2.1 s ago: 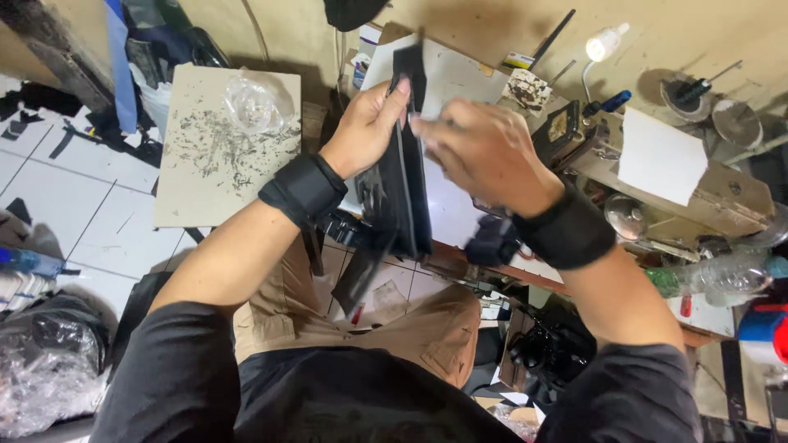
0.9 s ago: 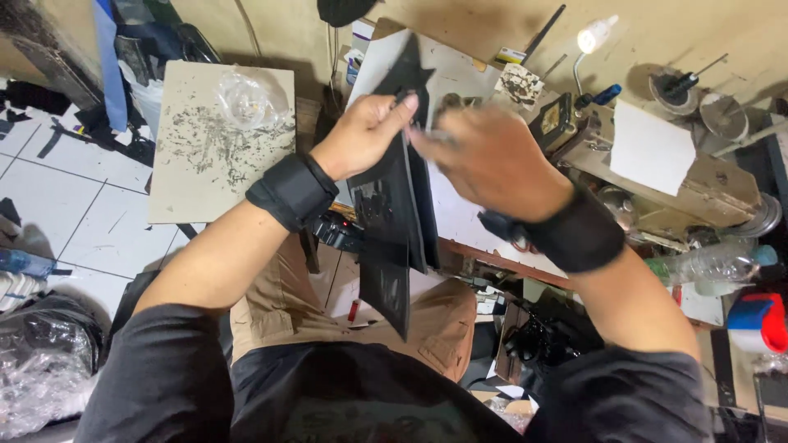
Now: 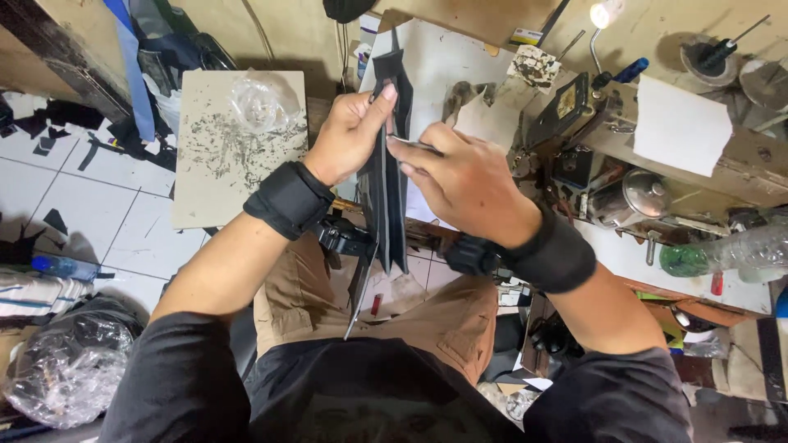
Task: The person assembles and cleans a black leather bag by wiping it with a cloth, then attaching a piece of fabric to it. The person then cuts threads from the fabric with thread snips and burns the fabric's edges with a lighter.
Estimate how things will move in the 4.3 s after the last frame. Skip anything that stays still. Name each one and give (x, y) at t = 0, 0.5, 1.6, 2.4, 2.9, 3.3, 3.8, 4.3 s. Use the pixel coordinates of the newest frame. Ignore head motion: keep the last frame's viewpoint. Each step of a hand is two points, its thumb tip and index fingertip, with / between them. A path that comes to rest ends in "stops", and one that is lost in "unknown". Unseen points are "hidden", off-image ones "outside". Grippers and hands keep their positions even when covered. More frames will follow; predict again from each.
black leather bag: (387, 172) (384, 159) (369, 150) (364, 151) (359, 154) stops
small metal thread snips: (416, 144) (416, 145) (398, 173) (387, 159) (368, 96) (366, 125) (383, 127) (376, 130)
left hand: (392, 91)/(382, 129) (388, 76)/(383, 120) (374, 66)/(360, 103) (363, 61)/(358, 98) (359, 67)/(352, 104) (362, 73)/(357, 109) stops
right hand: (411, 160)/(396, 137) (412, 163)/(395, 151) (403, 199)/(376, 189) (391, 194)/(370, 185) (374, 120)/(351, 98) (368, 140)/(349, 124) (379, 147)/(349, 141) (373, 163)/(347, 153)

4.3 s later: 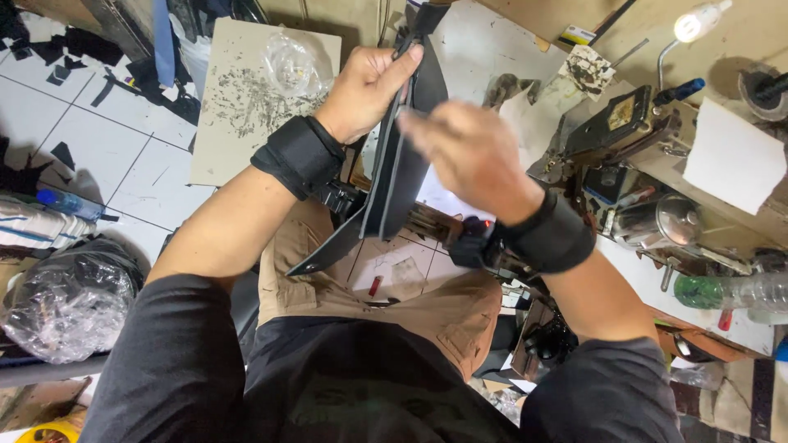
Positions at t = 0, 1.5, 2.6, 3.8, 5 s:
small metal thread snips: (422, 118) (424, 125) (409, 204) (401, 189) (394, 187)
left hand: (418, 55)/(400, 97) (417, 49)/(403, 88) (423, 55)/(398, 86) (394, 50)/(374, 80) (408, 57)/(380, 90)
right hand: (412, 153)/(388, 138) (411, 159)/(388, 152) (409, 216)/(393, 209) (404, 217)/(381, 207) (389, 200)/(384, 194)

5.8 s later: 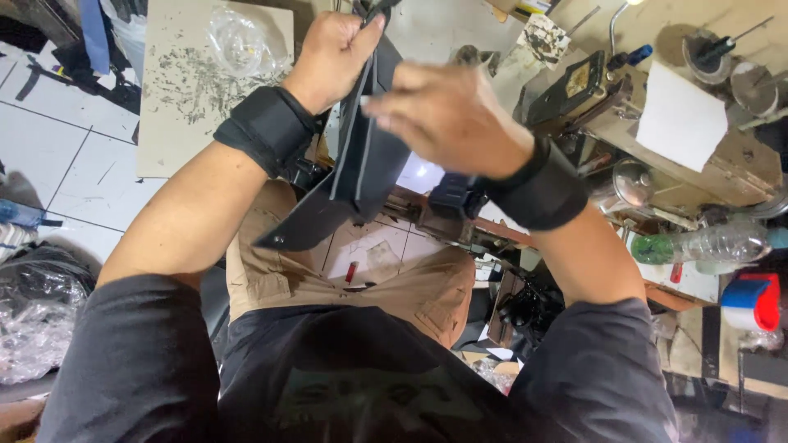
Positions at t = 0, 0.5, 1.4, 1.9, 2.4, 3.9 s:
black leather bag: (366, 123) (369, 118) (369, 107) (369, 139) (392, 155) (374, 117)
small metal thread snips: (389, 96) (373, 179) (362, 231) (402, 136) (435, 86) hidden
left hand: (383, 21)/(351, 54) (377, 20)/(348, 53) (365, 10)/(347, 54) (374, 41)/(366, 91) (409, 62)/(401, 98) (384, 21)/(373, 70)
right hand: (385, 117)/(375, 109) (375, 201)/(353, 197) (372, 244)/(332, 248) (396, 165)/(376, 145) (423, 111)/(409, 92) (432, 198)/(393, 197)

